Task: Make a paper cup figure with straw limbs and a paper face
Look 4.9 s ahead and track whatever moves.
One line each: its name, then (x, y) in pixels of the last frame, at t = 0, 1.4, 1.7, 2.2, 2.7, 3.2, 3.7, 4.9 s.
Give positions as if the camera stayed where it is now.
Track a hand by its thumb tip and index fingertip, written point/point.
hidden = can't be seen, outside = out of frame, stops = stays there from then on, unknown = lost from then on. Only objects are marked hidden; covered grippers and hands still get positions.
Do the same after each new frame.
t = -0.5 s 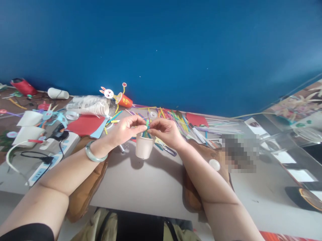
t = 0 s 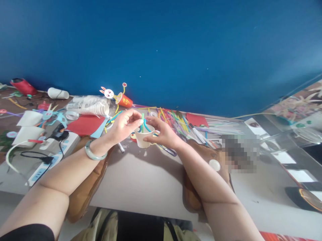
white paper cup with blue straw limbs: (143, 138) (139, 136) (138, 135) (137, 134) (138, 133) (140, 132) (143, 134) (145, 136)
left hand: (145, 121)/(141, 120) (142, 127)/(140, 127) (140, 126)/(138, 126) (139, 126)/(138, 125) (139, 122)/(137, 118) (140, 138)/(141, 123) (142, 140)/(147, 126) (140, 135)/(139, 135)
right hand: (144, 139)/(144, 118) (150, 134)/(148, 135) (148, 134)/(147, 135) (145, 133)/(147, 134) (148, 132)/(147, 134) (148, 137)/(147, 131) (144, 135)/(142, 131) (143, 139)/(145, 128)

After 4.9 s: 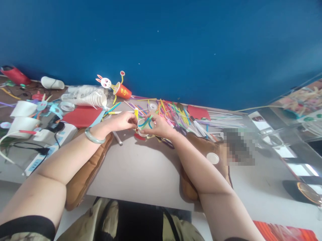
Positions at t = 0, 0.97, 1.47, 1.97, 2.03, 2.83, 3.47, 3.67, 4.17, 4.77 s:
right hand: (142, 131)/(144, 120) (148, 127)/(147, 128) (148, 124)/(147, 124) (147, 123)/(149, 125) (147, 123)/(149, 125) (148, 120)/(149, 121) (150, 124)/(152, 124) (149, 123)/(153, 125) (145, 122)/(153, 125) (146, 122)/(151, 124)

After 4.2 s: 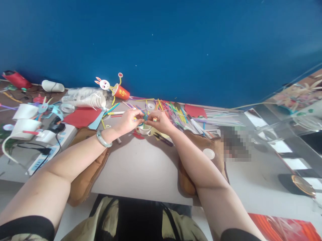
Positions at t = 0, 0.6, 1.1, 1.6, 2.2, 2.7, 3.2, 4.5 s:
left hand: (143, 120)/(143, 118) (143, 118)/(145, 117) (144, 117)/(143, 119) (139, 111)/(139, 111) (142, 124)/(142, 123) (140, 123)/(139, 124) (141, 125)/(138, 124) (141, 124)/(142, 126)
right hand: (143, 121)/(150, 124) (144, 121)/(149, 123) (144, 121)/(147, 123) (149, 118)/(147, 117) (144, 125)/(145, 126) (146, 125)/(146, 126) (146, 126)/(150, 125) (146, 126)/(150, 126)

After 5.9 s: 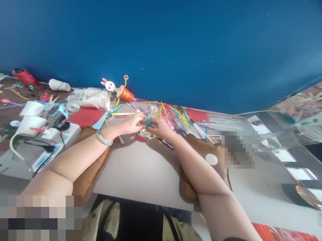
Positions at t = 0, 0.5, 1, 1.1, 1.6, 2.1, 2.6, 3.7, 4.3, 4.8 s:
left hand: (145, 126)/(142, 126) (146, 125)/(144, 127) (145, 123)/(144, 126) (146, 124)/(145, 126) (148, 124)/(145, 126) (148, 122)/(147, 121) (148, 123)/(147, 122) (144, 126)/(144, 127) stops
right hand: (147, 127)/(153, 128) (146, 127)/(150, 129) (151, 126)/(150, 125) (150, 126)/(150, 126) (149, 125)/(150, 127) (148, 124)/(149, 125) (148, 124)/(150, 127) (151, 126)/(148, 125) (147, 128)/(148, 129) (148, 128)/(149, 130)

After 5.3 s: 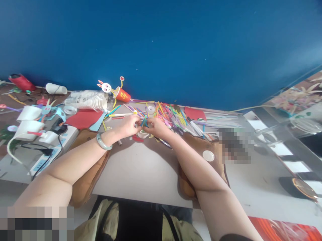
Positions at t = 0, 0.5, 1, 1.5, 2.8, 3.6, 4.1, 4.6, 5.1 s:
left hand: (142, 126)/(139, 127) (139, 125)/(139, 128) (140, 126)/(139, 127) (142, 123)/(144, 120) stops

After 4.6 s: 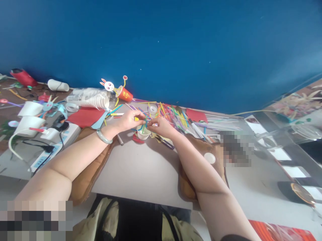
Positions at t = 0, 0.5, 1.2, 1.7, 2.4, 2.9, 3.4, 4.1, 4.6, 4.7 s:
white paper cup with blue straw limbs: (144, 133) (143, 133) (143, 133) (142, 133) (142, 133) (141, 133) (141, 131) (142, 125) (141, 122) (142, 122)
left hand: (147, 122)/(145, 120) (145, 126)/(145, 121) (145, 126)/(145, 121) (143, 127)/(147, 123) (143, 129)/(144, 125) (146, 128)/(143, 123) (144, 126)/(142, 122) (146, 118)/(144, 117) (138, 103)/(142, 109) (140, 112)/(141, 108)
right hand: (148, 127)/(148, 129) (148, 127)/(148, 130) (147, 128)/(147, 129) (146, 127)/(146, 129) (146, 128)/(146, 129) (145, 128)/(145, 129) (147, 123)/(147, 124) (146, 128)/(145, 114) stops

